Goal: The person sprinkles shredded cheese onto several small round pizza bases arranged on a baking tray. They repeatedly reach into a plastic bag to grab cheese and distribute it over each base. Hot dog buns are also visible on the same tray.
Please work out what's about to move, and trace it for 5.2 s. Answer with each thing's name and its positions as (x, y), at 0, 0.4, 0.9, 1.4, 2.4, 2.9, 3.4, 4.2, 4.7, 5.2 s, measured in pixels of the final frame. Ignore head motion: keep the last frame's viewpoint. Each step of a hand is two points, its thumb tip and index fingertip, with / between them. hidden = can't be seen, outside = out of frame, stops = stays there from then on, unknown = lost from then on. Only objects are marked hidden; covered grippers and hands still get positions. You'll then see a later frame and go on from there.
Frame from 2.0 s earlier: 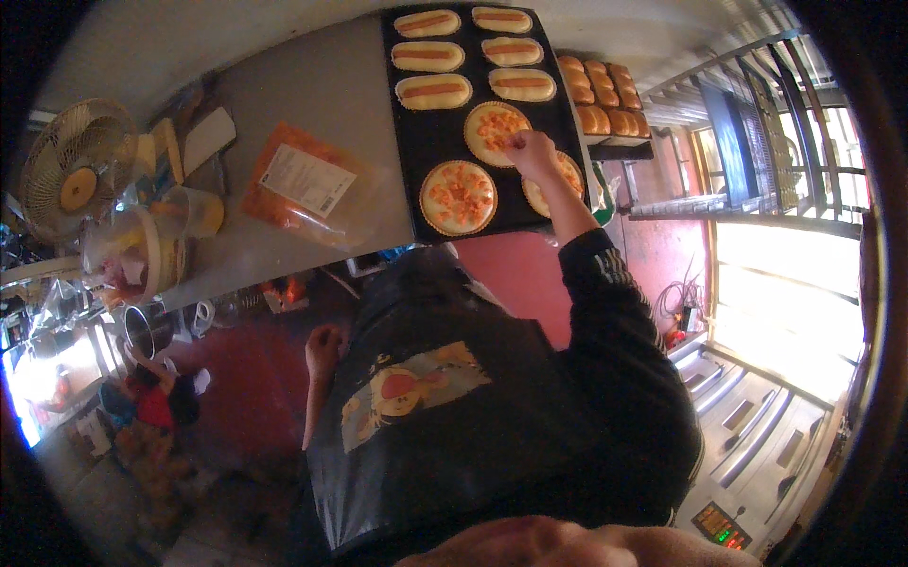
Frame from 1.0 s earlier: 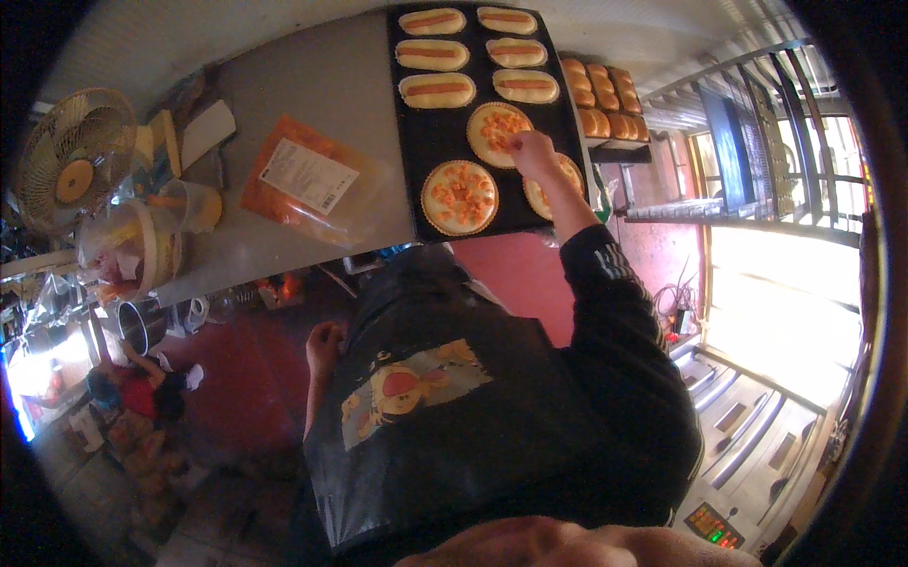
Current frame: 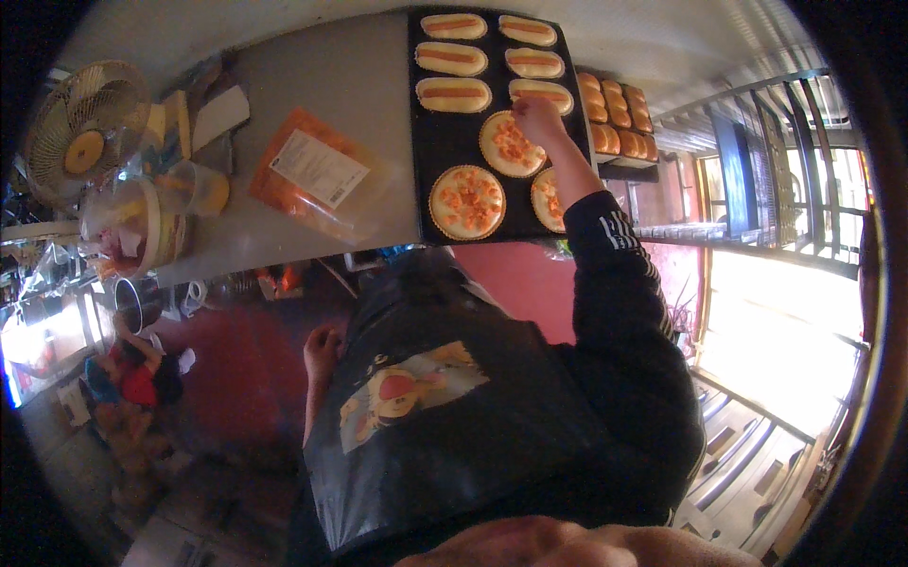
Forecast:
left hand: (332, 332)/(334, 331) (333, 331)/(332, 328) (334, 327)/(334, 325) (335, 327)/(335, 324) (340, 305)/(338, 303) (338, 309)/(337, 306) (337, 312)/(336, 310) stops
right hand: (516, 112)/(519, 109) (539, 129)/(542, 125) (534, 152)/(538, 148) (550, 150)/(547, 145) (578, 209)/(580, 206) (576, 207)/(579, 203) (573, 207)/(576, 207) (579, 206)/(579, 204) (572, 190)/(568, 181) (572, 188)/(567, 180)

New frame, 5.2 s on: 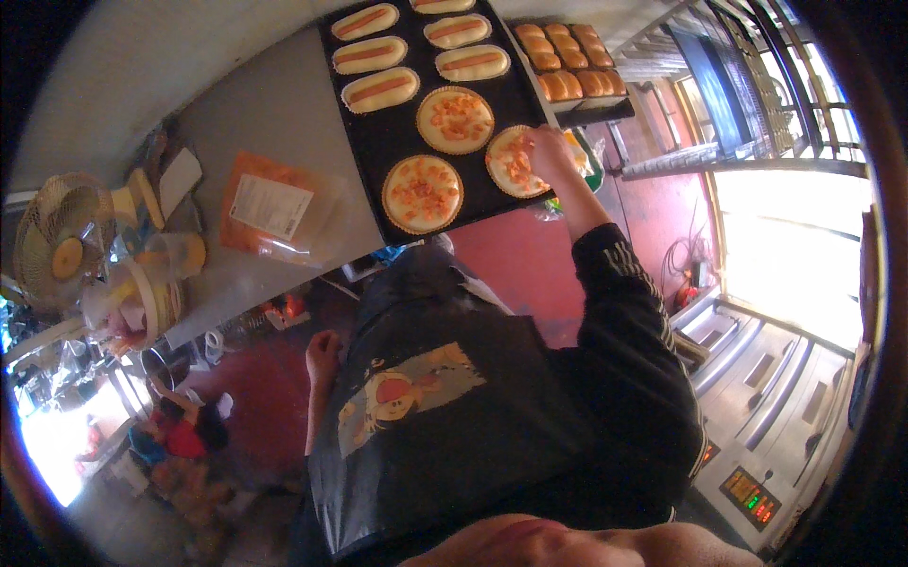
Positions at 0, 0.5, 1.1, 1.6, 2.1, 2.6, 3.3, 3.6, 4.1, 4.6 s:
right hand: (533, 147)/(526, 140) (521, 153)/(523, 144) (526, 149)/(526, 144) (518, 152)/(520, 148) (529, 133)/(533, 131) (480, 113)/(483, 108) (444, 123)/(443, 120) (468, 111)/(469, 109) (457, 142)/(457, 136) (463, 145)/(455, 136)

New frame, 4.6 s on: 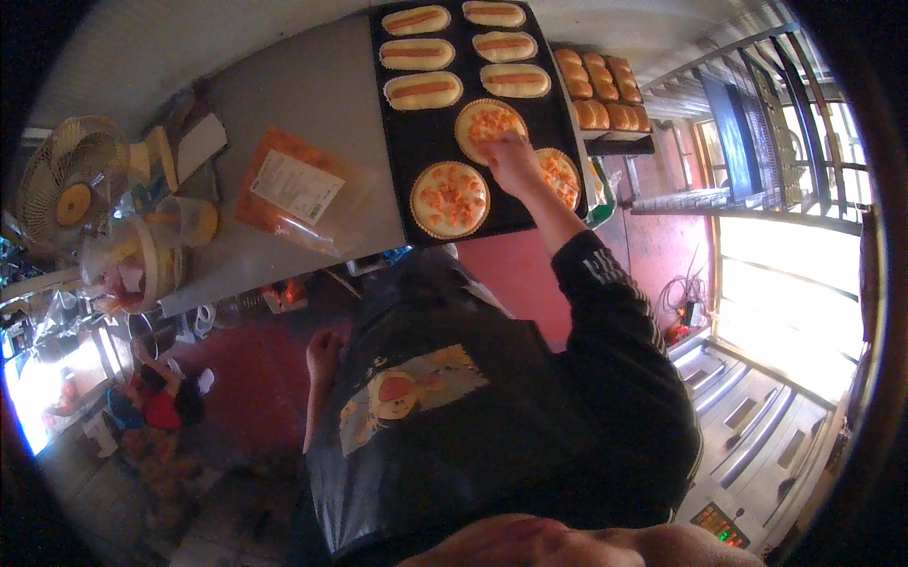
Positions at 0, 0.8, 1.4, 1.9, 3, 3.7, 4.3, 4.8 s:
left hand: (334, 335)/(335, 332) (337, 338)/(339, 335) (339, 338)/(339, 337) (346, 340)/(345, 340) (336, 363)/(337, 363) (330, 356)/(335, 358) (340, 353)/(341, 354) (343, 356)/(344, 356)
right hand: (495, 159)/(488, 149) (531, 148)/(533, 142) (535, 142)/(535, 137) (530, 136)/(531, 131) (305, 189)/(305, 169) (377, 213)/(374, 204) (473, 118)/(475, 114) (480, 125)/(473, 121)

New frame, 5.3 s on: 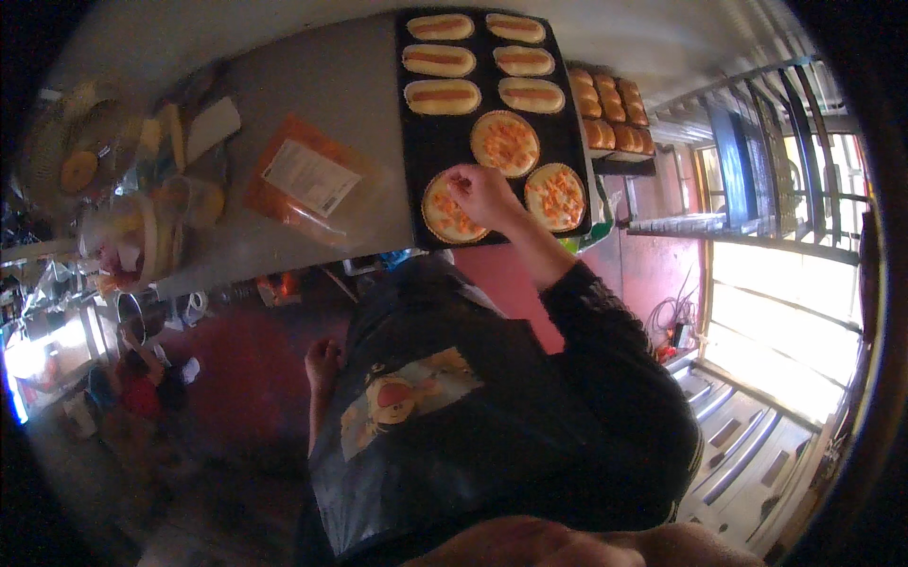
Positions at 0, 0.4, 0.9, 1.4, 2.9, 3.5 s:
plastic bag of orange topping with white label: (309, 180) (309, 180) (309, 180) (309, 180) (270, 329) (223, 439)
left hand: (333, 343)/(334, 343) (326, 328)/(328, 329) (337, 289)/(322, 277) (341, 250)/(320, 224) (234, 368)/(233, 368) (231, 445)/(227, 443)
right hand: (448, 181)/(446, 172) (537, 157)/(537, 139) (485, 212)/(493, 197) (385, 164)/(394, 142) (295, 330)/(279, 310) (232, 448)/(225, 442)

